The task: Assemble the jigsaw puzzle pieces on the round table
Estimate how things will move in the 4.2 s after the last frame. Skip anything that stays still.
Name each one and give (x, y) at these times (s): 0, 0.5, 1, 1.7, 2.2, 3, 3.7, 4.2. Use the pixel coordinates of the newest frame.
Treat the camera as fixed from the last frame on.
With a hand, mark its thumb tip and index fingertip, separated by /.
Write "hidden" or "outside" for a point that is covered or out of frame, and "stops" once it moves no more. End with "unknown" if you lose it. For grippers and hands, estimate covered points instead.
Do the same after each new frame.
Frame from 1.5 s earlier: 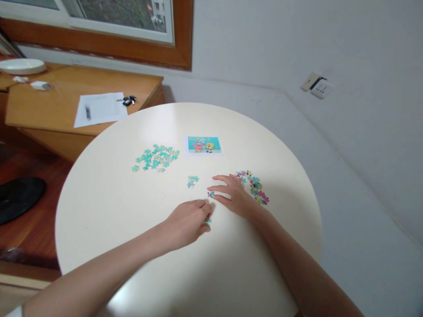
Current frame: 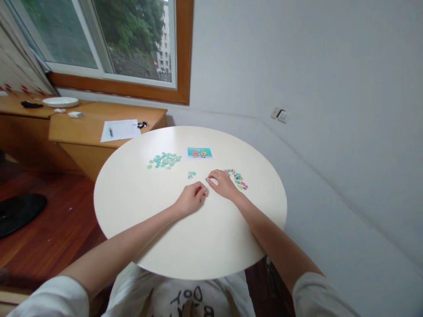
teal and pink jigsaw piece: (208, 180) (208, 188) (208, 182) (206, 185) (209, 184) (203, 189) (200, 192) (200, 193)
teal jigsaw piece: (206, 193) (200, 201) (195, 190) (192, 188) (193, 188) (196, 188) (196, 191) (196, 192)
left hand: (206, 191)/(206, 196) (200, 193)/(200, 195) (198, 189)/(197, 183) (195, 189)/(192, 183) (195, 190)/(196, 185) (196, 193)/(199, 186) (196, 194)/(199, 191) (196, 193)/(198, 192)
right hand: (208, 181)/(208, 180) (214, 194)/(212, 189) (210, 187)/(204, 182) (207, 186)/(203, 186) (209, 185)/(209, 180) (205, 190)/(204, 184) (202, 191)/(202, 187) (201, 192)/(202, 188)

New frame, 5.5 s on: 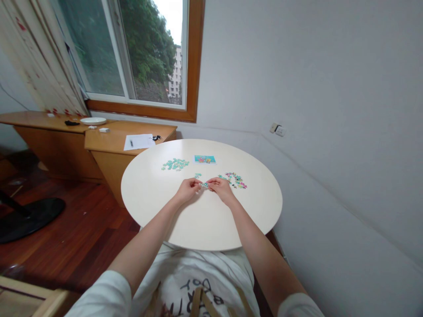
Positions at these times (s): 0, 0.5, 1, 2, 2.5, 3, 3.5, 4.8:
teal and pink jigsaw piece: (206, 185) (206, 186) (205, 186) (204, 187) (204, 188) (203, 186) (194, 173) (191, 171)
teal jigsaw piece: (202, 185) (203, 186) (202, 187) (202, 188) (202, 188) (201, 186) (193, 176) (191, 175)
left hand: (201, 187)/(203, 186) (200, 188)/(202, 187) (200, 188)/(202, 187) (202, 187)/(201, 189) (202, 188)/(201, 190) (201, 187)/(200, 189) (195, 175)/(193, 180) (194, 175)/(191, 179)

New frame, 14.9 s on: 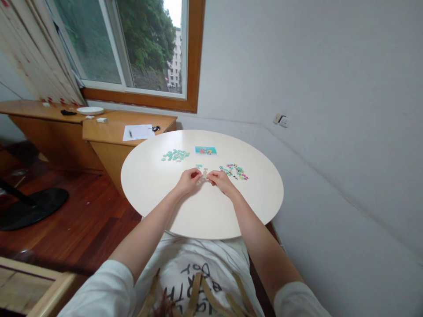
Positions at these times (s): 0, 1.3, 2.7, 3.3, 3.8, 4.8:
right hand: (206, 177)/(207, 179) (206, 176)/(207, 180) (207, 176)/(208, 178) (207, 176)/(208, 177) (206, 176)/(208, 178) (225, 177)/(221, 171)

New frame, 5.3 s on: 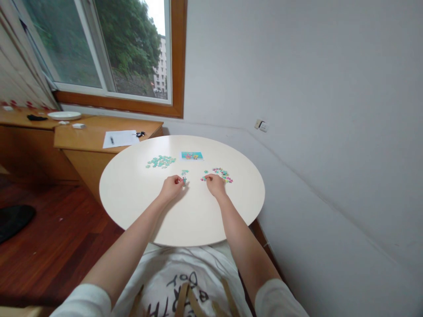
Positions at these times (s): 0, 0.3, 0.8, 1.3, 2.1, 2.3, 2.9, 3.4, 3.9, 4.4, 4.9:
left hand: (185, 182)/(183, 185) (185, 181)/(183, 184) (186, 178)/(182, 182) (184, 184)/(183, 186) (186, 184)/(184, 191) (185, 185)/(183, 191) (185, 184)/(183, 190) (184, 183)/(182, 187) (183, 180)/(181, 184) (180, 177)/(177, 178) (181, 179)/(178, 179)
right hand: (209, 179)/(204, 179) (213, 178)/(208, 175) (221, 173)/(218, 170) (217, 177)/(213, 172) (202, 180)/(200, 174) (204, 182)/(198, 179) (209, 179)/(204, 175) (218, 179)/(218, 175) (219, 174)/(220, 170) (220, 174)/(218, 175) (219, 174)/(218, 173)

